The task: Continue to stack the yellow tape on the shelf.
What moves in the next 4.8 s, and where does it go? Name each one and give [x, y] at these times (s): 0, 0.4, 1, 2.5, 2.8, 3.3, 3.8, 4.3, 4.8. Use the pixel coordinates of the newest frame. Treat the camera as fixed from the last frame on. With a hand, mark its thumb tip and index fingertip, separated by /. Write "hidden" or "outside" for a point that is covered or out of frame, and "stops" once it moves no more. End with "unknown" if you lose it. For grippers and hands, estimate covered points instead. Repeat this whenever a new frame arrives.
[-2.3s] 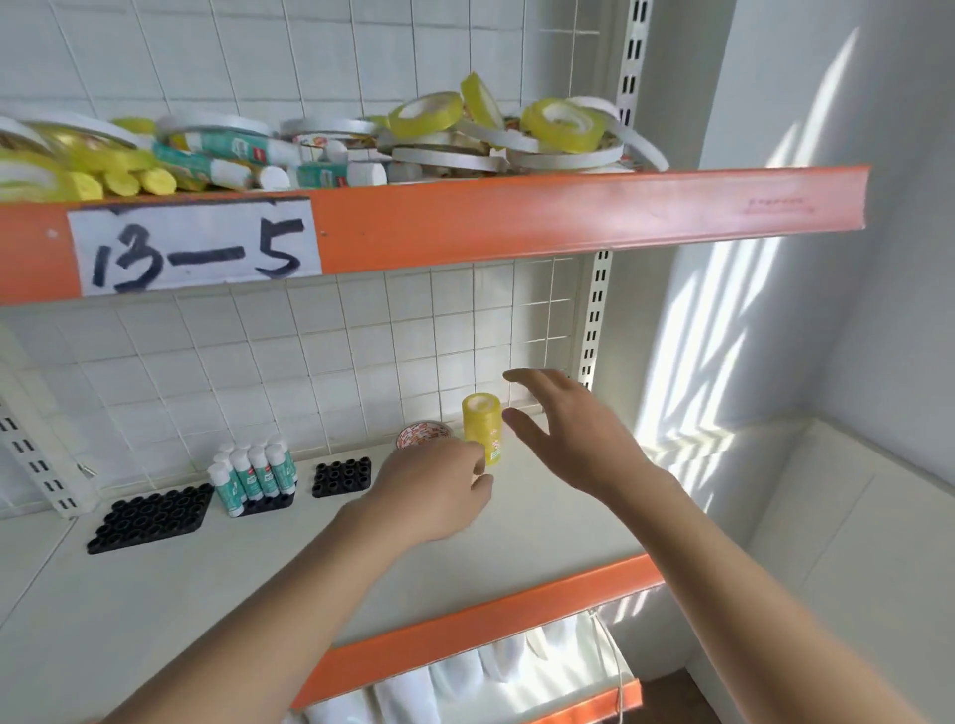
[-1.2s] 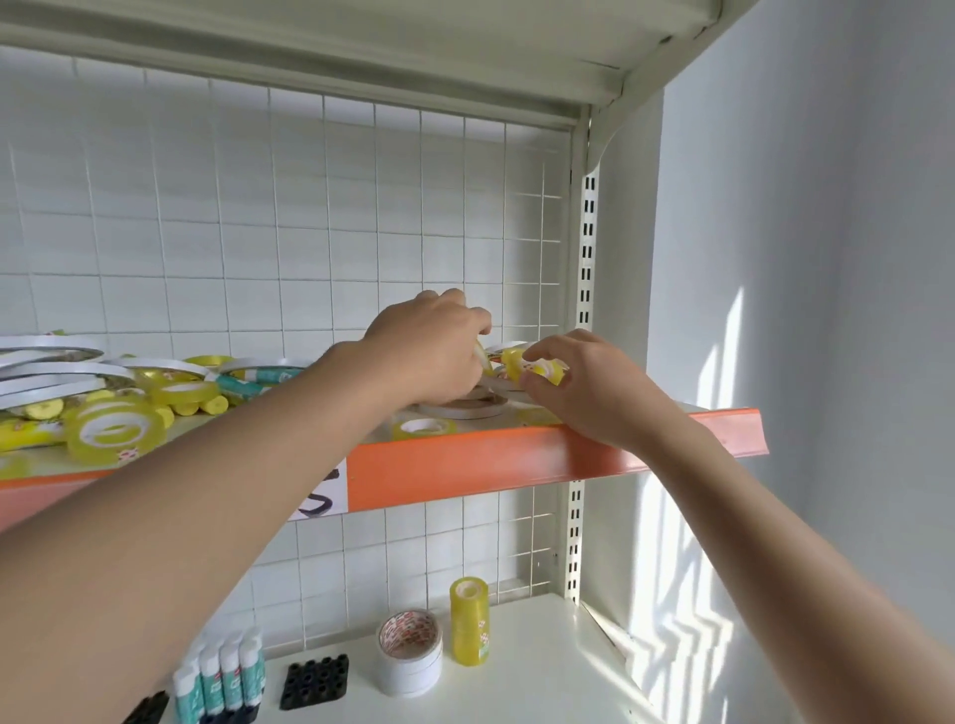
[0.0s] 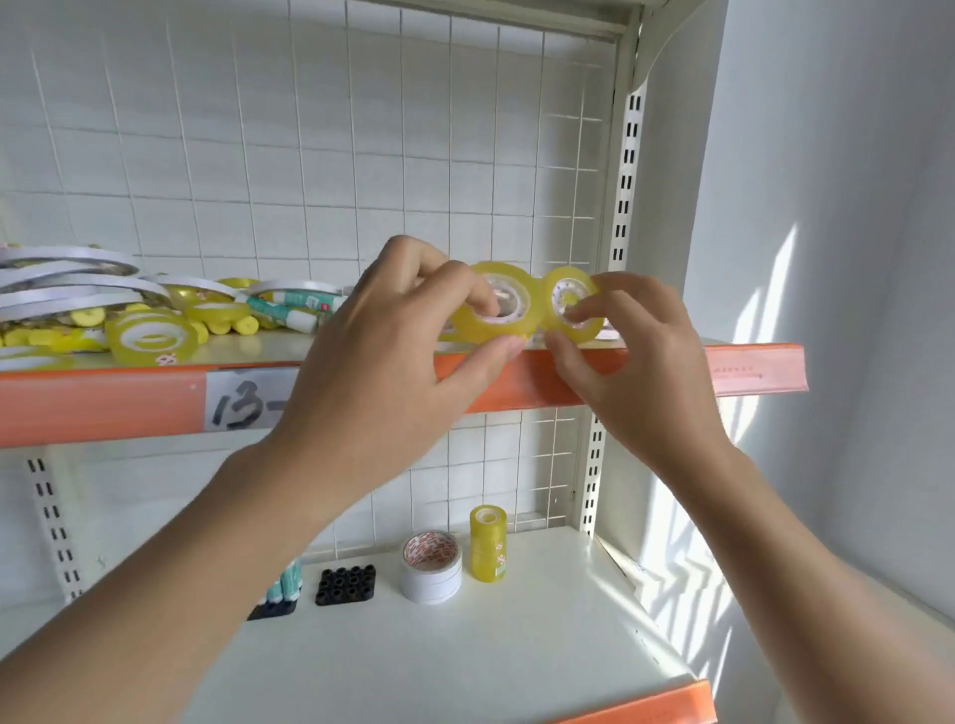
yellow tape roll: [571, 303] [530, 481] [527, 601] [509, 553] [492, 512] [483, 512] stops
yellow tape roll: [497, 303] [423, 521] [463, 613] [481, 635] stops
left hand: [516, 333]/[494, 309] [433, 567]/[416, 538] [466, 638]/[460, 619] [442, 665]/[443, 650] stops
right hand: [555, 330]/[572, 317] [514, 511]/[533, 498] [524, 634]/[533, 614] [510, 574]/[516, 564] [492, 527]/[498, 517] [484, 521]/[490, 512] [482, 526]/[490, 514] [489, 603]/[493, 592] [486, 651]/[487, 634]

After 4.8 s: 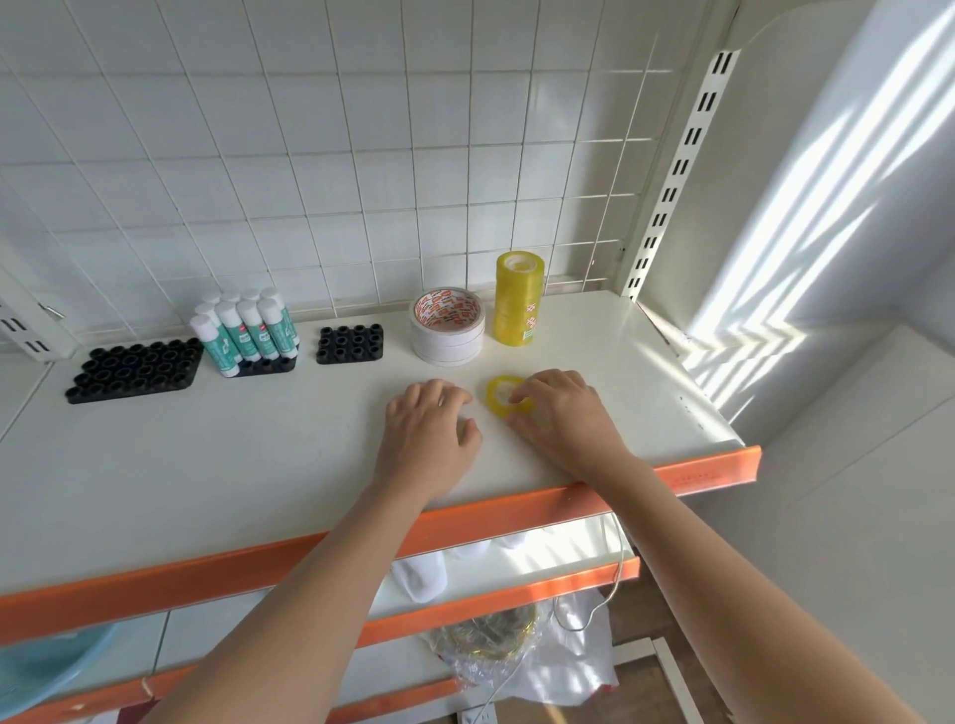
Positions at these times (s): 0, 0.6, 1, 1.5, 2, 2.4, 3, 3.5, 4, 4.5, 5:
yellow tape roll: [507, 396] [540, 252] [519, 255] stops
left hand: [465, 423]/[464, 408] [466, 424]/[464, 410] [465, 425]/[463, 411] [465, 422]/[463, 410] [465, 423]/[465, 412] [466, 422]/[460, 418] [286, 372]/[287, 400] unknown
right hand: [513, 411]/[514, 395] [533, 273]/[545, 260] [519, 270]/[530, 259] [515, 276]/[527, 259] [517, 282]/[528, 256] [534, 338]/[539, 295] [421, 323]/[437, 255] unknown

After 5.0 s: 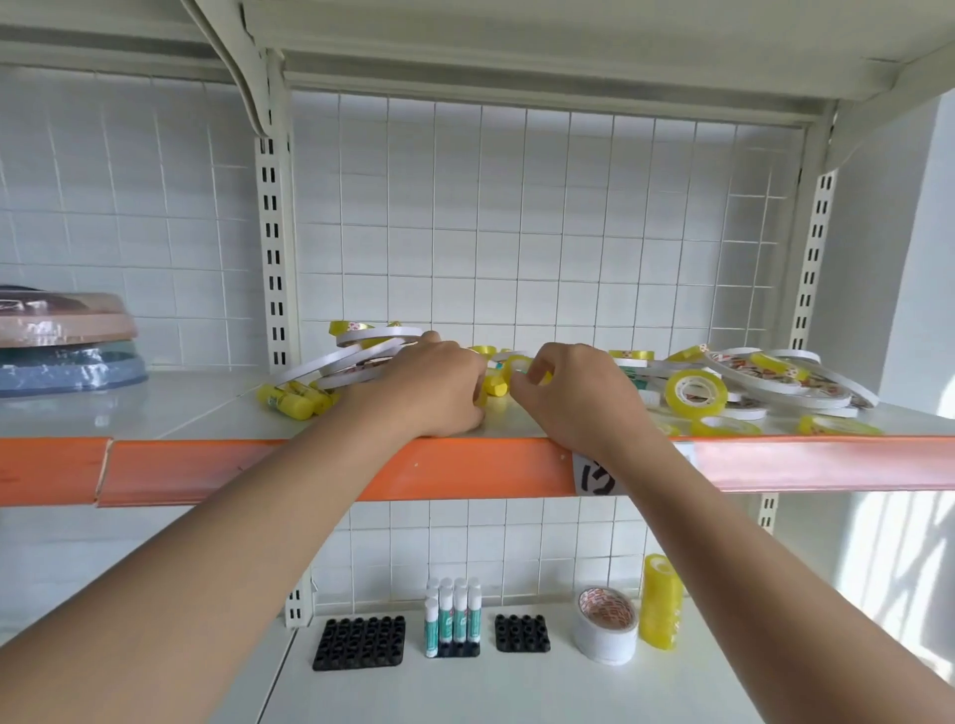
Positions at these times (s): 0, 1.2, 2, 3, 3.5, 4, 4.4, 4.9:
yellow tape roll: [519, 375] [620, 713] outside [718, 678] [717, 634] stops
yellow tape roll: hidden outside outside [693, 712] [695, 709] [699, 711] [723, 701] [720, 633]
left hand: [479, 399]/[475, 391] outside outside/[651, 714] outside/[674, 715] outside/[672, 715] outside/[675, 714] outside/[680, 710] outside
right hand: [515, 369]/[529, 379] outside outside [730, 695]/[728, 686] [731, 658]/[718, 634] [722, 712]/[711, 688] [719, 722]/[725, 712] [723, 647]/[725, 641]

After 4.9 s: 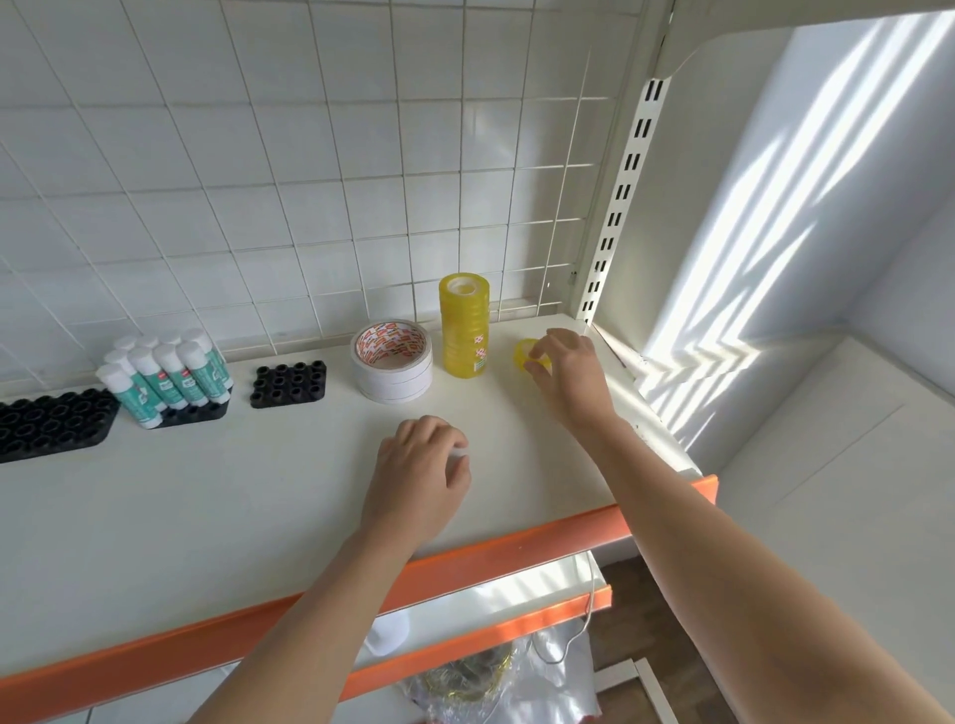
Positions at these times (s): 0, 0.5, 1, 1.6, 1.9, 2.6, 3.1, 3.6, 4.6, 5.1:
left hand: [459, 460]/[459, 455] [458, 462]/[460, 456] [459, 463]/[459, 455] [458, 459]/[460, 456] [458, 460]/[460, 455] [456, 469]/[461, 456] [353, 499]/[359, 486] unknown
right hand: [532, 368]/[536, 361] [526, 363]/[539, 352] [522, 359]/[534, 348] [520, 362]/[534, 345] [525, 360]/[545, 345] [528, 450]/[536, 419] [467, 480]/[485, 420] outside/[4, 478] outside outside

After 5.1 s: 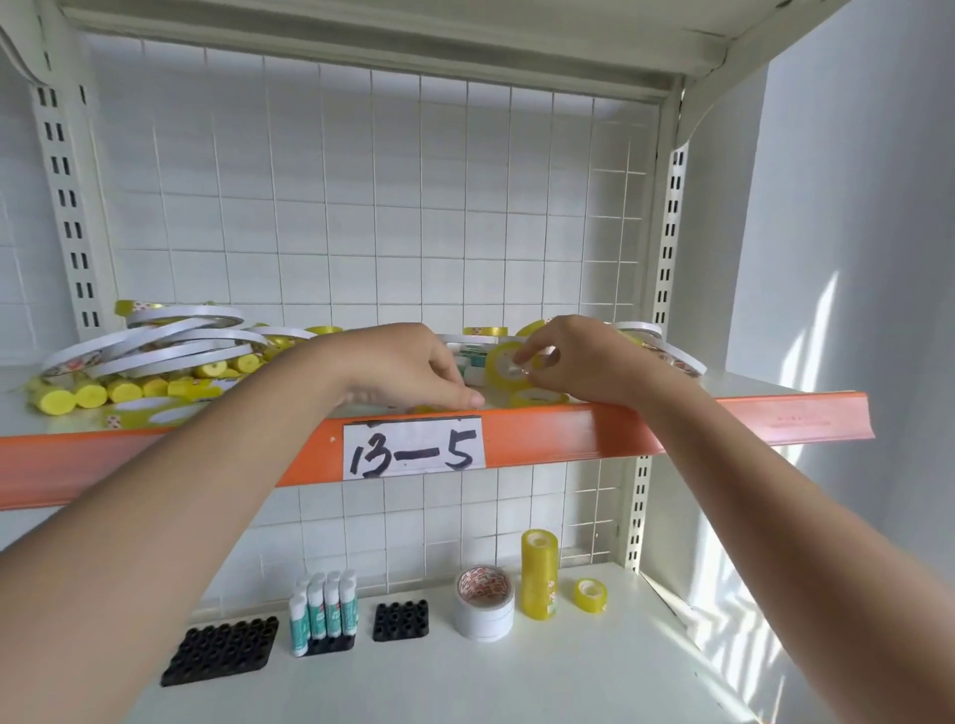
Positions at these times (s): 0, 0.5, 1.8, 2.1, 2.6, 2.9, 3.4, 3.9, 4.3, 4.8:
yellow tape roll: [510, 366] [509, 360] [514, 575] [543, 653] [583, 697] [584, 679] [586, 665] [586, 666] [571, 595] [538, 528]
yellow tape roll: [433, 409] [430, 404] [370, 622] [444, 672] [526, 711] [538, 701] [547, 672] stops
left hand: [491, 402]/[469, 410] [451, 388]/[447, 389] [394, 667]/[379, 567] [461, 710]/[455, 629] outside/[522, 674] [549, 721]/[532, 675] [551, 692]/[541, 661] [518, 722]/[520, 709] stops
right hand: [530, 369]/[512, 360] [516, 381]/[508, 364] [494, 648]/[507, 607] [539, 711]/[547, 680] outside/[593, 713] [594, 709]/[594, 694] [588, 688]/[591, 668] [593, 688]/[592, 670] [572, 617]/[576, 602] [541, 544]/[543, 534]

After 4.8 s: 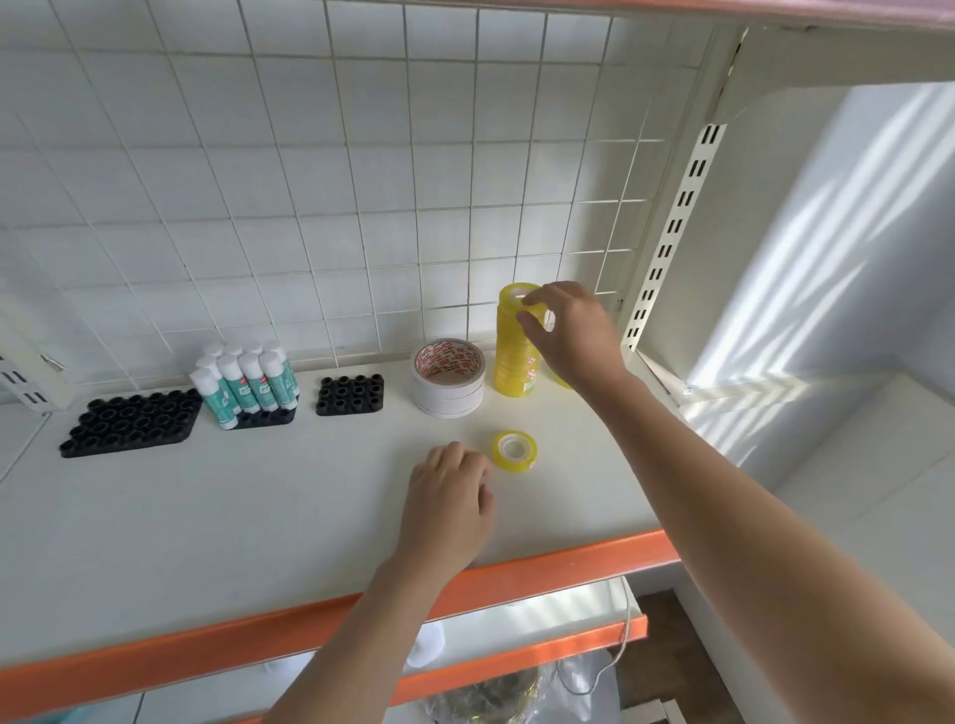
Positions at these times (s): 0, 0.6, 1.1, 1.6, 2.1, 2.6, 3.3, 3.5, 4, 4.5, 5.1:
yellow tape roll: [578, 379] [578, 379] [578, 379] [578, 379] hidden hidden hidden hidden [594, 376] [599, 376] [607, 375]
yellow tape roll: [574, 366] [574, 366] [574, 366] [574, 366] hidden hidden hidden hidden [594, 369] [599, 368] [608, 368]
yellow tape roll: [513, 449] [513, 449] [513, 449] [514, 449] [578, 373] [580, 366] [576, 363] [577, 363] [598, 360] [605, 357] [609, 358]
right hand: [523, 316]/[527, 304] [520, 317]/[526, 308] [517, 322]/[527, 301] [522, 476]/[526, 455] [577, 400]/[581, 389] [580, 374]/[584, 369] [569, 380]/[580, 369] [573, 380]/[581, 368] [594, 376]/[605, 364] [583, 385]/[598, 365] [510, 386]/[536, 368]

